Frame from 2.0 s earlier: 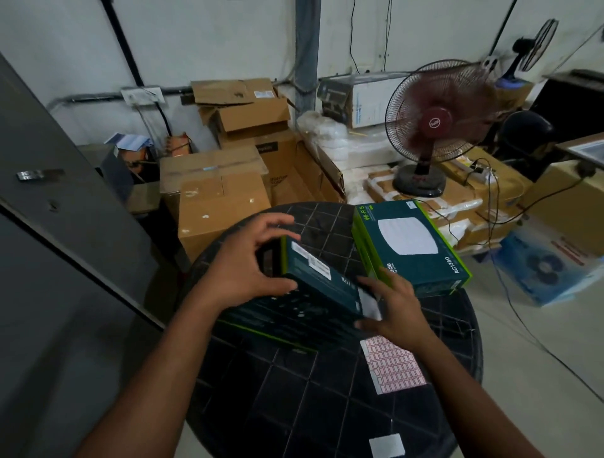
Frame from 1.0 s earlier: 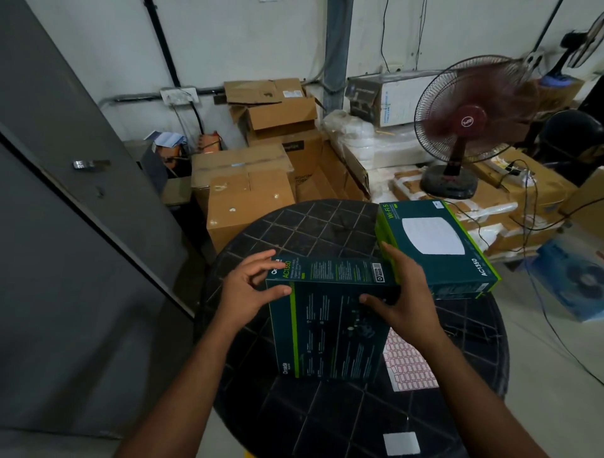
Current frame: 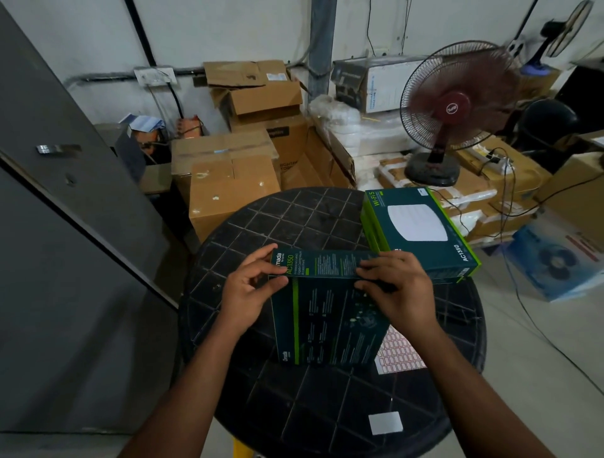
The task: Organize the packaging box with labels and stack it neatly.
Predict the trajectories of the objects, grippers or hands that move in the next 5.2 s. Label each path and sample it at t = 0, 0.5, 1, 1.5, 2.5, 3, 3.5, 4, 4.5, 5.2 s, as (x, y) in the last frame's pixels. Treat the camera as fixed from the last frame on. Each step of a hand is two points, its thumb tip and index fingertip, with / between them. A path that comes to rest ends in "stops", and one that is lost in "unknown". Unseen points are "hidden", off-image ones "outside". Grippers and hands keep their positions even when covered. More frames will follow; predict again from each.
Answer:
dark green Omada product box: (327, 305) (333, 301) (342, 296) (342, 297) (349, 300) (332, 310) (337, 320) stops
sheet of red-bordered labels: (398, 349) (398, 349) (398, 349) (393, 336) (422, 255) (390, 259) (385, 273) (376, 312) (342, 336) (333, 301)
left hand: (287, 279)/(287, 270) (291, 276)/(289, 268) (349, 302)/(348, 250) (338, 308)/(345, 258) (359, 271)/(357, 245) (335, 258)/(344, 259) (332, 262)/(344, 264) (335, 257)/(345, 257) (339, 264)/(346, 264) (338, 265)/(344, 256)
right hand: (358, 282)/(359, 270) (393, 275)/(393, 261) (396, 277)/(395, 261) (388, 353)/(426, 340) (442, 256)/(450, 255) (377, 281)/(380, 270) (413, 260)/(430, 244) (399, 255)/(392, 262) (354, 269)/(353, 264) (346, 265)/(349, 246)

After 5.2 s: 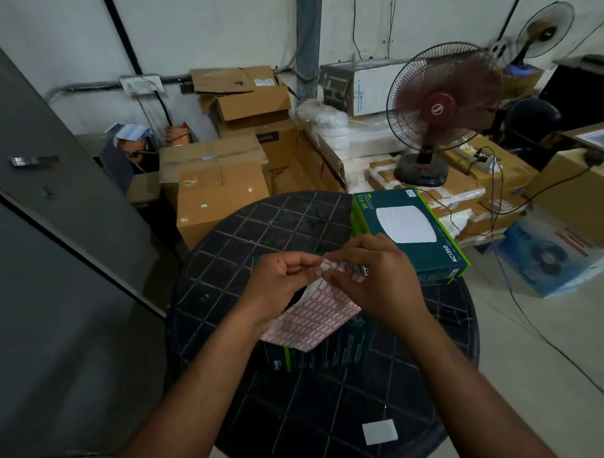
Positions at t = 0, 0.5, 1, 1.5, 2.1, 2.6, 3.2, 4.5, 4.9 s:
dark green Omada product box: (319, 332) (319, 332) (319, 332) (325, 296) (330, 288) (329, 288) (328, 287) (315, 304) (307, 305)
sheet of red-bordered labels: (316, 310) (322, 311) (327, 284) (396, 321) (399, 325) (393, 318) (385, 313) (369, 328) (369, 328)
left hand: (320, 272)/(326, 263) (320, 271)/(329, 261) (313, 258)/(320, 249) (357, 300)/(348, 247) (354, 293)/(345, 241) (353, 297)/(346, 243) (351, 298)/(345, 244) (258, 287)/(260, 264) (258, 276)/(261, 264)
right hand: (328, 273)/(331, 253) (339, 254)/(339, 252) (353, 290)/(354, 290) (398, 279)/(409, 290) (387, 340)/(386, 332) (374, 326)/(373, 325) (376, 323)/(374, 311) (276, 306)/(278, 303) (341, 290)/(340, 287)

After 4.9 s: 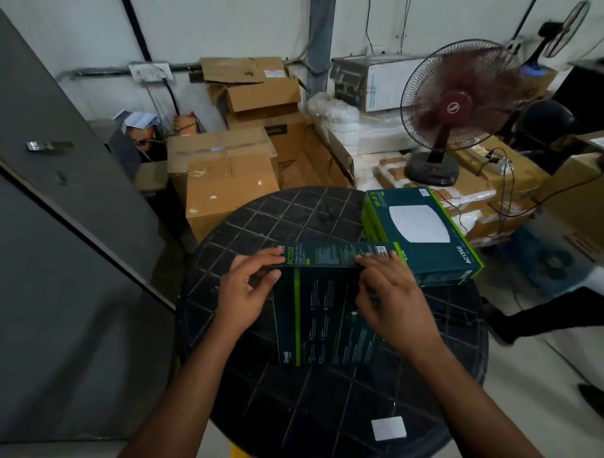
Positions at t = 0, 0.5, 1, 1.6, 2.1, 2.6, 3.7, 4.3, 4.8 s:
dark green Omada product box: (330, 302) (340, 300) (345, 302) (337, 307) (332, 311) (331, 313) (335, 308) (338, 305) (339, 305)
left hand: (280, 271)/(283, 259) (300, 267)/(303, 262) (329, 265)/(333, 260) (337, 270)/(334, 261) (335, 274)/(332, 264) (336, 273)/(332, 265) (331, 271)/(332, 262) (293, 279)/(294, 264) (285, 273)/(291, 265)
right hand: (362, 288)/(362, 285) (390, 292)/(389, 291) (401, 265)/(401, 267) (353, 259)/(354, 265) (350, 271)/(357, 275) (351, 278)/(356, 281) (342, 270)/(343, 265) (383, 276)/(384, 268) (401, 276)/(401, 263)

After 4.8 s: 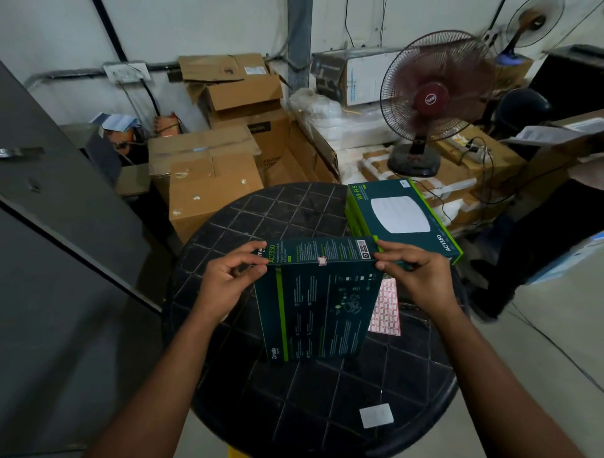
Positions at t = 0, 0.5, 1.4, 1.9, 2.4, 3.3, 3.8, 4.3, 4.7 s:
dark green Omada product box: (317, 297) (320, 300) (312, 279) (334, 295) (327, 281) (327, 283) (319, 286) (320, 285) (316, 288)
left hand: (263, 269)/(268, 261) (295, 272)/(277, 267) (242, 287)/(240, 242) (333, 285)/(322, 230) (289, 262)/(277, 213) (269, 278)/(271, 251) (276, 280)/(270, 248) (276, 275)/(272, 244) (277, 280)/(272, 248)
right hand: (377, 266)/(376, 254) (359, 307)/(364, 258) (370, 291)/(369, 240) (335, 260)/(339, 216) (360, 268)/(346, 222) (272, 272)/(268, 263) (339, 268)/(345, 252) (330, 264)/(338, 266) (308, 260)/(325, 264)

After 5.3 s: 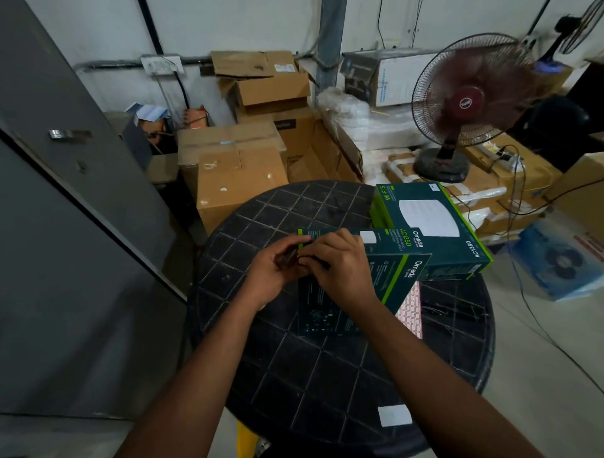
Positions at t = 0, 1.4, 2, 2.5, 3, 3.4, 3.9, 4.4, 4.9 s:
dark green Omada product box: (359, 280) (371, 275) (372, 259) (370, 256) (367, 262) (368, 269) (357, 274) stops
sheet of red-bordered labels: (411, 310) (411, 310) (409, 301) (405, 300) (424, 319) (467, 280) (433, 254) (413, 269) (402, 261)
left hand: (307, 270)/(307, 238) (353, 256)/(350, 234) (379, 268)/(382, 229) (376, 262)/(379, 224) (374, 269)/(379, 227) (395, 266)/(390, 227) (369, 217)/(386, 225) (362, 222)/(372, 229) (366, 218)/(373, 228)
right hand: (304, 256)/(304, 251) (421, 255)/(424, 242) (408, 315)/(423, 311) (404, 315)/(424, 312) (434, 325)/(435, 330) (478, 285)/(481, 283) (448, 250)/(444, 252) (425, 261)/(422, 259) (393, 226)/(394, 221)

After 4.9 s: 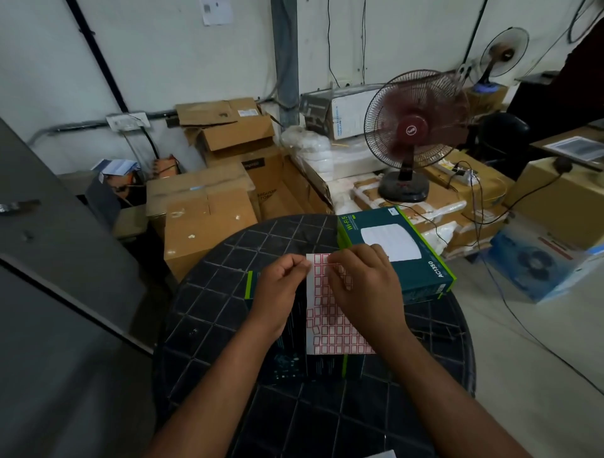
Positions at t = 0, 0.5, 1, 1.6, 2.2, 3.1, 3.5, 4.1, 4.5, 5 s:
sheet of red-bordered labels: (335, 307) (338, 324) (348, 326) (332, 324) (323, 315) (312, 315) (321, 318) (326, 322) (319, 322) (325, 317)
left hand: (307, 261)/(316, 270) (308, 267)/(320, 266) (309, 266)/(318, 268) (305, 262)/(316, 269) (315, 267)/(318, 256) (313, 269)/(320, 261) (308, 261)/(318, 266) (310, 262)/(319, 263) (308, 257)/(318, 263) (316, 261)/(319, 256)
right hand: (333, 266)/(334, 260) (317, 267)/(322, 260) (326, 260)/(320, 261) (315, 267)/(318, 261) (315, 278)/(315, 252) (322, 260)/(321, 255) (322, 262)/(317, 261) (320, 262)/(309, 251) (319, 260)/(315, 254) (325, 252)/(323, 250)

